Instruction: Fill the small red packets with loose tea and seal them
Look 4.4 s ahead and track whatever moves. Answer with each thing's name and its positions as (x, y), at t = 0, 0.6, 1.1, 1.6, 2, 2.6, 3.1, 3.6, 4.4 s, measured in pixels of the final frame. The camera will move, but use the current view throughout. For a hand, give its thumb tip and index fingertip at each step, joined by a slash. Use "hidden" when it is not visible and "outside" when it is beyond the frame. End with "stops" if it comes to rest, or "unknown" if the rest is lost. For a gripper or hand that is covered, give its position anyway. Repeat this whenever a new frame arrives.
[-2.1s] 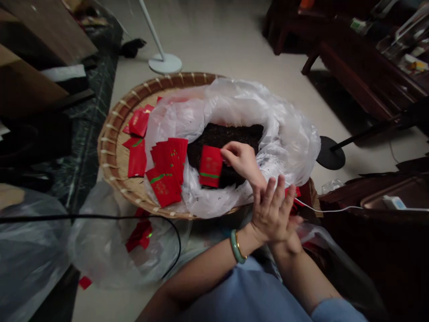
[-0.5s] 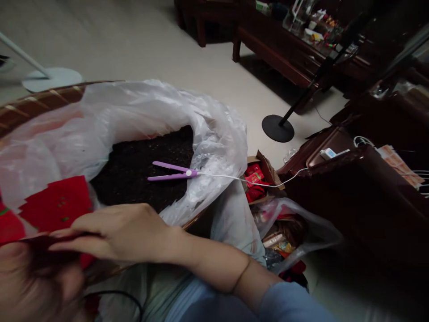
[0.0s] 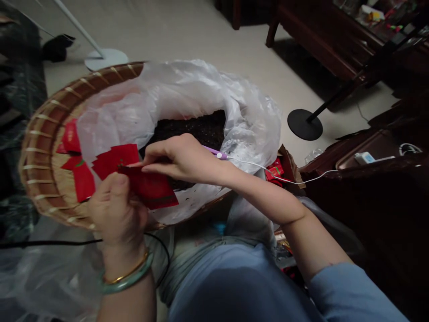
small red packet with green stripe: (150, 187) (158, 172) (162, 179) (160, 174) (152, 173) (154, 174) (163, 178) (165, 180) (167, 177)
purple corded mini heat sealer: (213, 153) hidden hidden hidden (195, 152) (197, 149) (169, 154) (167, 155) (170, 153)
left hand: (137, 175)/(139, 178) (157, 178)/(163, 176) (151, 174)/(154, 172) (162, 176)/(165, 170) (161, 178)/(161, 172) (160, 176)/(163, 172) (169, 177)/(171, 172) (174, 181)/(176, 177) (173, 178)/(177, 175)
right hand: (142, 170)/(147, 176) (157, 163)/(165, 166) (158, 172)/(172, 174) (154, 161)/(165, 168) (205, 160)/(203, 148) (209, 156)/(207, 146) (187, 162)/(184, 153) (186, 160)/(182, 154) (187, 158)/(184, 151)

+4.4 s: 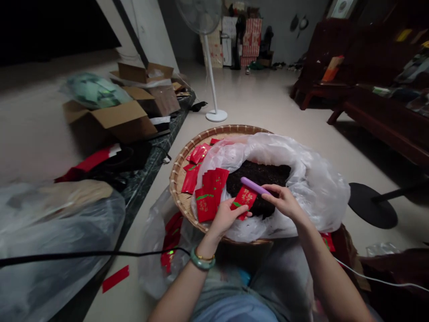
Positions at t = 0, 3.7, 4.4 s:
purple corded mini heat sealer: (256, 188) (267, 193) (267, 193)
left hand: (250, 205)/(247, 203) (283, 221)/(279, 216) (213, 200)/(206, 190)

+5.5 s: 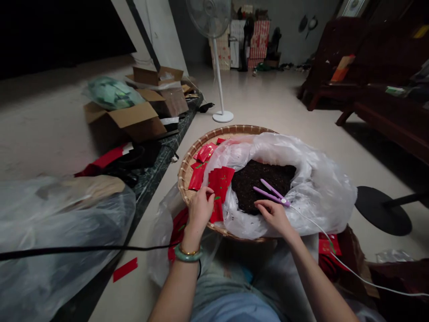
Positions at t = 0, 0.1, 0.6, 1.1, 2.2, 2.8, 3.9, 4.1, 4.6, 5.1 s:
small red packet with green stripe: (214, 197) (215, 197) (236, 188) (249, 196) (255, 202) (254, 204) (246, 198) (240, 196) stops
left hand: (211, 194)/(213, 193) (214, 193)/(215, 191) (237, 186)/(241, 180) (238, 185)/(241, 177) (249, 206)/(250, 202) (241, 199)/(245, 198) (243, 202)/(247, 191) (240, 200)/(240, 188) stops
right hand: (258, 205)/(253, 205) (258, 206)/(252, 205) (247, 210)/(245, 199) (256, 201)/(259, 190) (265, 194)/(265, 194) (258, 200)/(253, 200) (259, 194)/(248, 199) (266, 188)/(258, 188) (249, 217)/(239, 204) (248, 216)/(240, 205)

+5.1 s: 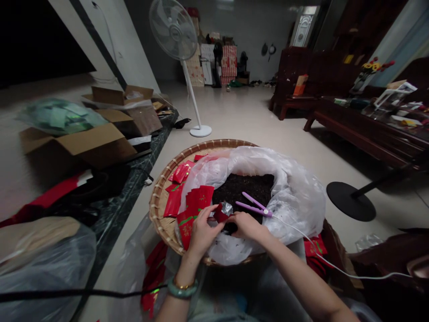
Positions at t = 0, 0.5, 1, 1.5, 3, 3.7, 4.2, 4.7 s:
small red packet with green stripe: (222, 213) (223, 213) (225, 211) (223, 213) (230, 211) (231, 215) (228, 216) (224, 213)
left hand: (222, 219)/(219, 206) (223, 219)/(220, 206) (227, 216)/(224, 204) (224, 218)/(223, 205) (227, 225)/(226, 222) (230, 210)/(232, 212) (228, 206)/(231, 209) (232, 210)/(230, 208)
right hand: (234, 233)/(224, 223) (240, 224)/(233, 221) (234, 206)/(225, 200) (244, 227)/(239, 220) (244, 206)/(248, 210) (234, 206)/(240, 213) (231, 208)/(239, 216) (244, 202)/(245, 196)

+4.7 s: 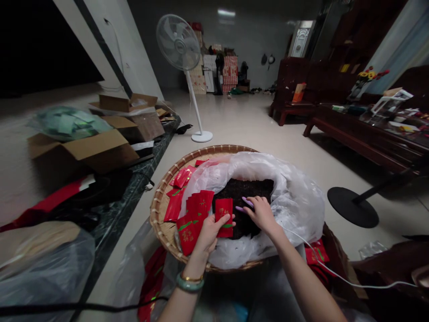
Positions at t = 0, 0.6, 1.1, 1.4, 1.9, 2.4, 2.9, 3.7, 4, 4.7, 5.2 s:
purple corded mini heat sealer: (248, 206) (252, 202) (251, 201) (242, 207) (248, 201) (247, 201) (248, 202) (245, 206) (251, 199) (259, 206) (259, 206)
small red packet with green stripe: (224, 218) (222, 217) (222, 217) (231, 224) (234, 218) (234, 219) (234, 220) (231, 223) (226, 217) (236, 230) (205, 211)
left hand: (231, 214)/(229, 213) (232, 216)/(227, 213) (232, 216)/(228, 212) (241, 222)/(237, 218) (230, 216)/(232, 225) (231, 216)/(230, 227) (229, 216)/(231, 228) (230, 212)/(231, 215) (222, 211)/(223, 213) (235, 218)/(236, 222) (206, 223)/(210, 216)
right hand: (244, 207)/(244, 201) (257, 205)/(257, 191) (253, 208)/(251, 202) (246, 212)/(244, 209) (250, 205)/(246, 204) (249, 208)/(247, 208) (249, 208)/(247, 209) (249, 211)/(246, 210) (255, 207)/(253, 204) (240, 203)/(247, 213) (224, 204)/(222, 201)

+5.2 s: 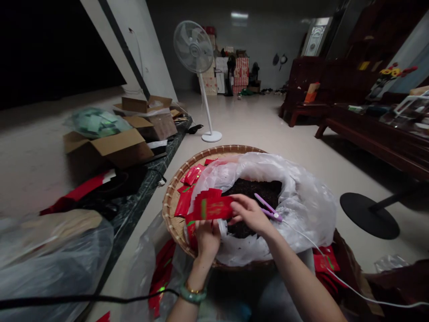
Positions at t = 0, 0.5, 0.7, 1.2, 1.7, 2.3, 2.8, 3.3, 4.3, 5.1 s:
small red packet with green stripe: hidden hidden (189, 214) (239, 213) (237, 214) (237, 217) (240, 214) (234, 215) stops
left hand: (214, 221)/(218, 214) (194, 221)/(196, 211) (193, 211)/(192, 207) (234, 219)/(229, 212) (227, 215)/(230, 218) (226, 213)/(229, 215) (238, 221)/(242, 208) (234, 217)/(234, 208) (236, 220)/(235, 209) (237, 220)/(236, 206)
right hand: (232, 203)/(230, 200) (239, 212)/(238, 211) (237, 215)/(236, 212) (250, 208)/(250, 194) (252, 207)/(250, 210) (246, 212)/(241, 218) (244, 214)/(240, 221) (258, 220)/(253, 220) (255, 223)/(248, 219) (243, 210)/(237, 204)

